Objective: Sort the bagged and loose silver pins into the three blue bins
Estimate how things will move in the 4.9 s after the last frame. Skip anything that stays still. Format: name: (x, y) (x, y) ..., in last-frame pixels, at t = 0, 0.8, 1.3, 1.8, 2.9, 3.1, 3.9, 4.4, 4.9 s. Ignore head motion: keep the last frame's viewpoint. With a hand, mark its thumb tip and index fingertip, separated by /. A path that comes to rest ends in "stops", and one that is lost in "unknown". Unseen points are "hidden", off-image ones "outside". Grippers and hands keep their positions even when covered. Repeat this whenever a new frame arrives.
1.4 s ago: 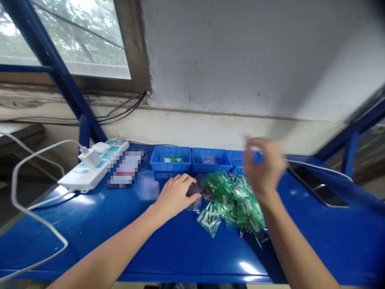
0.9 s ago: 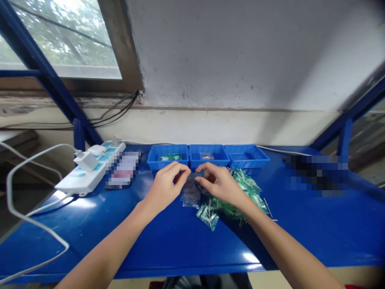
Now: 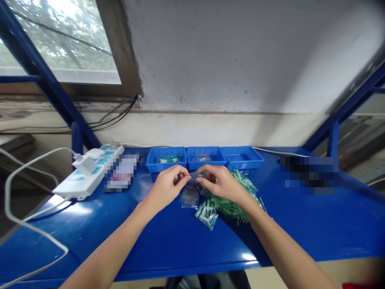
green bag of silver pins: (207, 214) (207, 214) (207, 214) (207, 214) (207, 214) (207, 214) (194, 178) (271, 129) (160, 156)
clear bag of pins: hidden hidden hidden (196, 175) (217, 146) hidden hidden hidden hidden
left hand: (188, 176)/(187, 178) (185, 187)/(185, 190) (184, 204)/(186, 188) (189, 179)/(190, 176) (190, 198)/(189, 192) (191, 188)/(188, 187) (187, 183)/(188, 186) (196, 188)/(200, 185) (202, 202)/(203, 191)
right hand: (197, 179)/(195, 176) (196, 184)/(193, 173) (252, 142)/(250, 134) (205, 170)/(202, 172) (224, 153)/(223, 152) (205, 175)/(205, 170) (199, 176)/(197, 180) (280, 134)/(286, 126) (209, 174)/(206, 162)

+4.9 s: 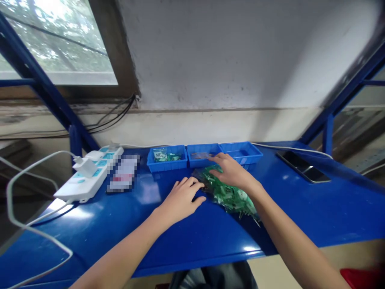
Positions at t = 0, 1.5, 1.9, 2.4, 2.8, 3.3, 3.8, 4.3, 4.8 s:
clear bag of pins: hidden hidden (196, 173) (236, 134) hidden hidden hidden hidden hidden
clear bag of pins: hidden hidden hidden hidden hidden (193, 183) (198, 169) (204, 155) hidden
left hand: (205, 198)/(205, 187) (193, 176)/(195, 178) (191, 173)/(193, 173) (199, 184)/(201, 179) (195, 186)/(192, 189) (188, 185)/(188, 183) (196, 173)/(196, 165) (193, 177)/(198, 176) (193, 179)/(196, 180)
right hand: (210, 170)/(207, 159) (203, 175)/(200, 168) (200, 179)/(199, 174) (239, 137)/(235, 133) (201, 180)/(199, 171) (198, 186)/(198, 180) (202, 169)/(201, 172) (208, 160)/(208, 156) (199, 182)/(198, 174)

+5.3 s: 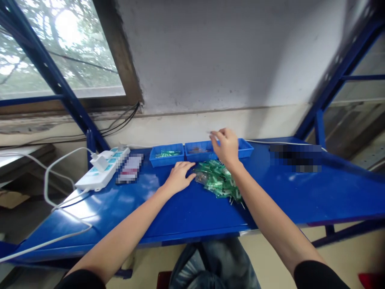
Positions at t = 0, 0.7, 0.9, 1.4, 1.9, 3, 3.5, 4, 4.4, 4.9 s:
clear bag of pins: hidden (214, 131) (202, 149) hidden hidden hidden hidden hidden hidden hidden
green bag of silver pins: hidden hidden hidden (198, 171) (172, 140) hidden hidden hidden hidden hidden
green bag of silver pins: hidden hidden hidden hidden hidden (155, 125) (169, 153) hidden hidden hidden
left hand: (195, 173)/(195, 165) (193, 167)/(195, 157) (196, 173)/(201, 169) (191, 172)/(192, 174) (168, 146)/(168, 143) (154, 135)/(155, 129) (196, 171)/(194, 159) (200, 178)/(201, 177) (195, 171)/(194, 163) (191, 173)/(191, 172)
right hand: (212, 139)/(210, 135) (215, 138)/(211, 137) (212, 148)/(212, 141) (199, 173)/(199, 170) (198, 157)/(195, 150) (202, 158)/(201, 154) (207, 153)/(207, 157) (208, 150)/(207, 151) (205, 150)/(205, 154) (198, 163)/(197, 159)

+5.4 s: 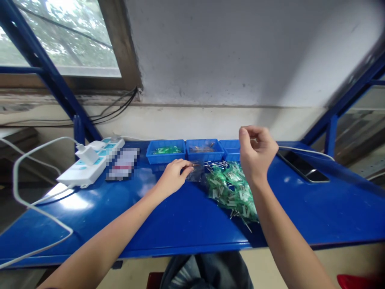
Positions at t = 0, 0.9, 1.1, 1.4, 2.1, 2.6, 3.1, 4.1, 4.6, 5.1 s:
clear bag of pins: (195, 171) (192, 164) (224, 128) (201, 148) hidden hidden hidden hidden hidden hidden
clear bag of pins: hidden hidden hidden hidden (195, 157) (197, 148) hidden hidden hidden hidden
clear bag of pins: hidden hidden hidden hidden hidden hidden (190, 165) (198, 170) (199, 166) (197, 163)
pile of green bags and loose pins: (232, 190) (232, 190) (232, 190) (232, 190) (232, 190) (232, 190) (228, 190) (229, 178) stops
left hand: (191, 168)/(193, 169) (188, 159)/(189, 161) (193, 164)/(193, 162) (203, 183)/(200, 176) (190, 164)/(191, 162) (207, 186)/(206, 183) (183, 163)/(183, 164) (193, 169)/(193, 170) (191, 165)/(193, 165) (190, 164)/(192, 165)
right hand: (233, 137)/(231, 135) (197, 164)/(198, 163) (228, 136)/(226, 137) (211, 154)/(210, 150) (206, 157)/(202, 156) (203, 148)/(203, 144) (217, 184)/(213, 166) (317, 277)/(310, 261) (224, 234)/(231, 194) (248, 251)/(248, 239)

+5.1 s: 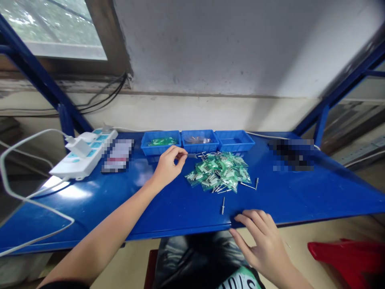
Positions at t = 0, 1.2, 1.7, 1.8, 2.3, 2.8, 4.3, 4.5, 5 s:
clear bag of pins: (191, 155) (198, 135) hidden hidden hidden hidden hidden hidden hidden
green bag of silver pins: hidden (189, 174) (190, 166) (192, 160) (185, 152) (160, 130) (162, 141) hidden hidden
pile of green bags and loose pins: (220, 172) (220, 172) (220, 172) (220, 172) (220, 172) (220, 172) (204, 176) stops
left hand: (185, 156)/(187, 156) (193, 180)/(192, 170) (186, 165)/(190, 167) (190, 167)/(192, 164) (183, 152)/(182, 149) (166, 136)/(166, 130) (198, 186)/(190, 178) (188, 182)/(181, 179) (181, 182)/(179, 181)
right hand: (235, 230)/(236, 221) (210, 140)/(210, 135) (193, 160)/(191, 153) (197, 157)/(196, 148) (198, 163)/(193, 155) (205, 153)/(202, 149) (200, 166)/(202, 155) (200, 164)/(202, 154) (233, 164)/(229, 162)

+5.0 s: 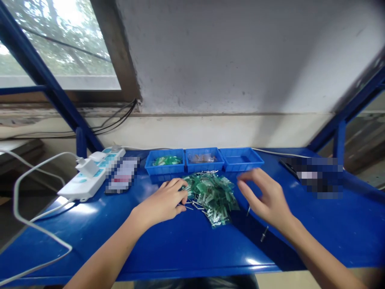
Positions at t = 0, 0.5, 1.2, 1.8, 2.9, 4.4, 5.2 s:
loose silver pin: (264, 234) (234, 214) (202, 193) hidden hidden hidden hidden
loose silver pin: hidden hidden hidden (266, 223) hidden (238, 155) hidden
left hand: (185, 207)/(183, 206) (188, 203)/(186, 204) (196, 185)/(192, 194) (213, 204)/(208, 213) (194, 186)/(190, 200) (198, 180)/(199, 179) (187, 198)/(189, 203)
right hand: (241, 190)/(237, 187) (253, 233)/(247, 234) (208, 194)/(206, 195) (283, 168)/(299, 171) (207, 195)/(202, 193) (239, 159)/(240, 159) (231, 167)/(231, 164)

